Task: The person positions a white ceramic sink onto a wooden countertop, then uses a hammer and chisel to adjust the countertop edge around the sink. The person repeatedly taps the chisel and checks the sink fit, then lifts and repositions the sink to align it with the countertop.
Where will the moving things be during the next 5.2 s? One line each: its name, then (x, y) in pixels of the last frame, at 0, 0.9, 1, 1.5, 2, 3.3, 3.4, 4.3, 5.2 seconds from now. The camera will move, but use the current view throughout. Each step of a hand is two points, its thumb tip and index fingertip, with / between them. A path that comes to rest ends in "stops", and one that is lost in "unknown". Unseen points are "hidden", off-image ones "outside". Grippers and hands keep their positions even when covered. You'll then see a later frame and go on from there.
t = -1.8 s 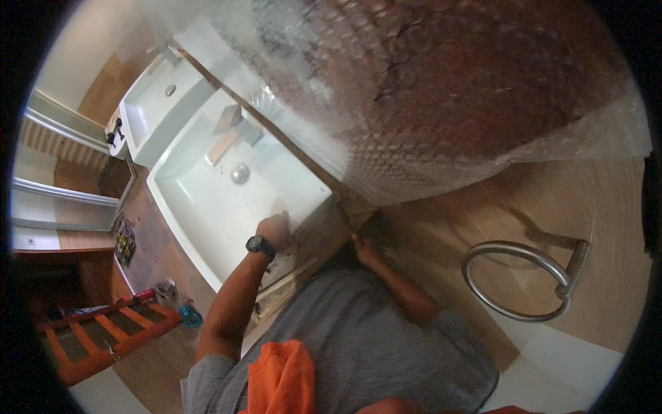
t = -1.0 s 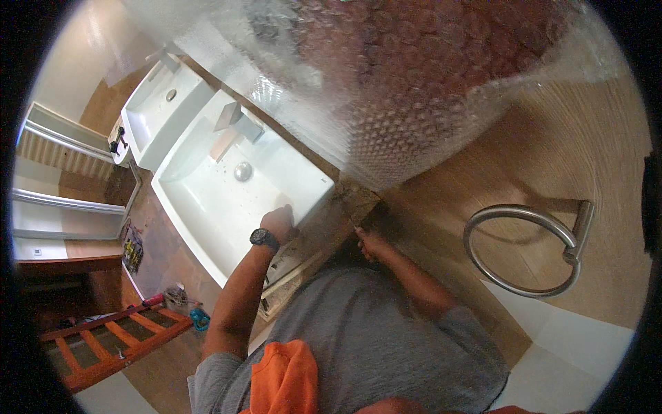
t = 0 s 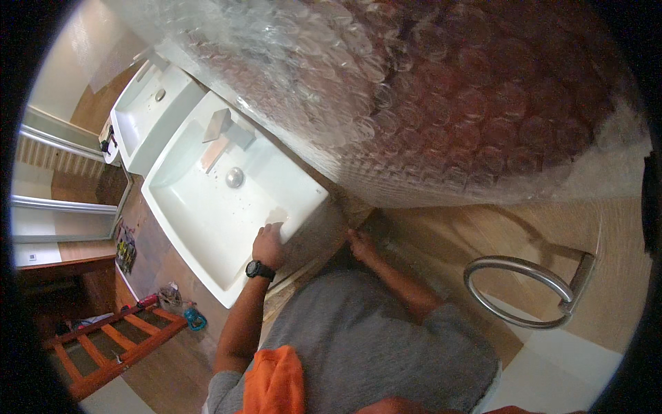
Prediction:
metal chisel: (346, 225) (347, 214) (359, 222) (353, 231) (356, 230) (371, 241) (375, 246) (376, 256) (366, 238)
left hand: (292, 240)/(280, 223) (291, 240)/(282, 223) (292, 237)/(283, 220) (296, 239)/(284, 219) (292, 239)/(279, 222) (291, 239)/(271, 228) stops
right hand: (348, 230)/(349, 241) (363, 226)/(365, 226) (371, 227)/(374, 228) (372, 231)/(379, 231) (365, 234)/(373, 233) (370, 241)/(368, 231) (369, 246)/(370, 234) (358, 247)/(361, 241) (353, 235)/(354, 236)

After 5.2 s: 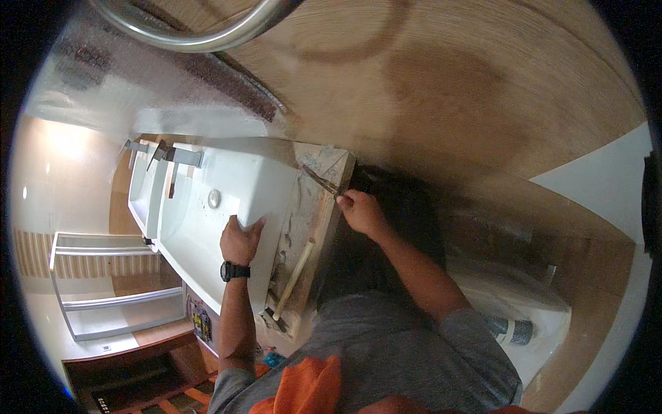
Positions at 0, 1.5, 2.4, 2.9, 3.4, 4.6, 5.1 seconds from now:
wooden-handled hammer: (291, 285) (291, 285) (301, 265) (326, 273) (393, 230) (383, 252) (383, 249)
metal chisel: (327, 185) (332, 187) (332, 197) (332, 197) (332, 197) (333, 184) (330, 184)
left hand: (263, 221)/(241, 225) (263, 219)/(242, 225) (312, 259)/(299, 244) (328, 284)/(320, 267) (380, 315)/(388, 303) (367, 194)/(370, 185) (370, 194)/(369, 184)
right hand: (340, 198)/(346, 200) (341, 194)/(354, 201) (381, 163)/(361, 171) (349, 260)/(337, 230) (424, 275)/(436, 267) (376, 244)/(371, 251) (373, 242)/(371, 246)

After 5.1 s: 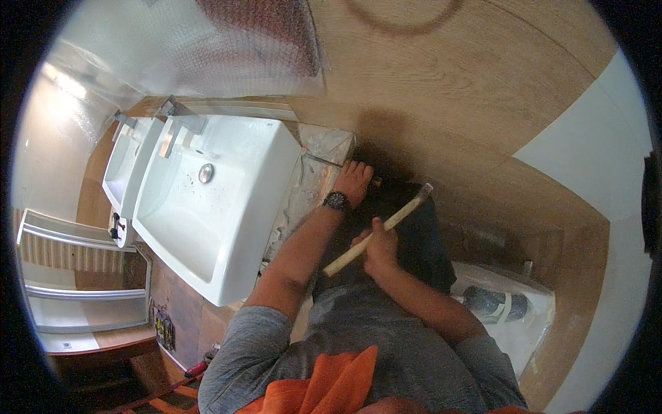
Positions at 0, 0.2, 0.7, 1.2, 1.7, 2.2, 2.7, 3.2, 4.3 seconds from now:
wooden-handled hammer: (385, 226) (372, 225) (375, 225) (377, 223) (364, 225) (385, 226) (376, 220) (365, 220) (383, 222)
left hand: (367, 180)/(367, 171) (366, 180)/(367, 172) (365, 180)/(365, 172) (364, 179)/(363, 168) (363, 180)/(363, 165) stops
right hand: (376, 218)/(372, 224) (364, 221)/(363, 228) (367, 219)/(363, 228) (371, 215)/(368, 225) (352, 220)/(351, 228) (369, 218)/(367, 226) (365, 217)/(365, 225) (357, 215)/(357, 225) (372, 216)/(371, 225)

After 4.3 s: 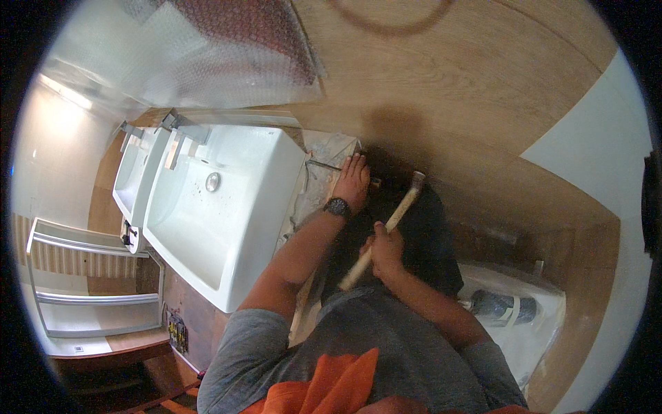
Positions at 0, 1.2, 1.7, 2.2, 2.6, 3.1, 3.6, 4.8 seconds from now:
wooden-handled hammer: (388, 227) (386, 229) (382, 224) (417, 225) (418, 220) (416, 210) (418, 213) (357, 241)
metal chisel: (334, 168) (335, 169) (334, 168) (345, 173) (335, 169) (333, 172) (328, 170) (343, 178)
left hand: (365, 182)/(365, 164) (364, 186)/(364, 169) (361, 185)/(365, 170) (387, 211)/(384, 188) (348, 166)/(364, 169) (346, 171)/(360, 177) (339, 166)/(352, 175) (250, 243)/(252, 243)
right hand: (377, 220)/(377, 229) (373, 224)/(371, 231) (373, 224)/(373, 233) (409, 220)/(409, 229) (410, 220)/(411, 231) (409, 219)/(413, 229) (410, 223)/(416, 231) (376, 252)/(379, 241)

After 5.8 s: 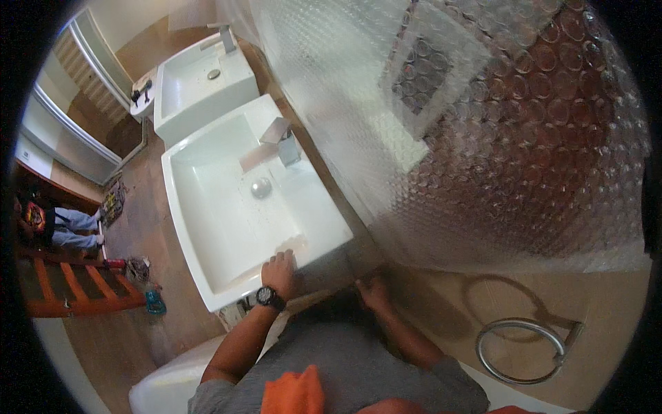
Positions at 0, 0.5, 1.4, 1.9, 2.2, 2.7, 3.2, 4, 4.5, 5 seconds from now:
metal chisel: (356, 277) (350, 273) (351, 273) (354, 283) (353, 282) (352, 283) (352, 282) (343, 289) stops
right hand: (357, 281)/(362, 284) (354, 279)/(353, 286) (354, 274)/(353, 294) (359, 291)/(361, 293) (357, 287)/(360, 291) (354, 287)/(358, 293) (354, 287)/(357, 295) (345, 293)/(351, 296) (346, 289)/(351, 293) (340, 285)/(346, 295)

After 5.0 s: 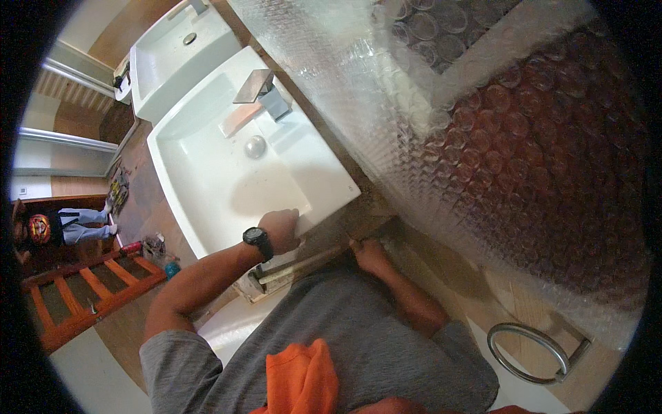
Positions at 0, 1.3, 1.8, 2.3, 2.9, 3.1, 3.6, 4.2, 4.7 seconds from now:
metal chisel: (351, 239) (362, 246) (365, 245) (367, 241) (357, 236) (356, 240) hidden hidden hidden
left hand: (297, 241)/(291, 221) (250, 241)/(242, 233) (285, 285)/(276, 278) (278, 285)/(274, 270) (277, 244)/(295, 238) (315, 255)/(306, 247) (210, 262)/(212, 260) (216, 269)/(223, 255) (210, 266)/(220, 250)
right hand: (350, 240)/(357, 249) (359, 250)/(365, 239) (364, 249)/(374, 238) (366, 248)/(373, 237) (355, 243)/(364, 239) (353, 243)/(361, 234) (357, 179)/(359, 174) (354, 135)/(362, 136) (362, 156)/(372, 157)

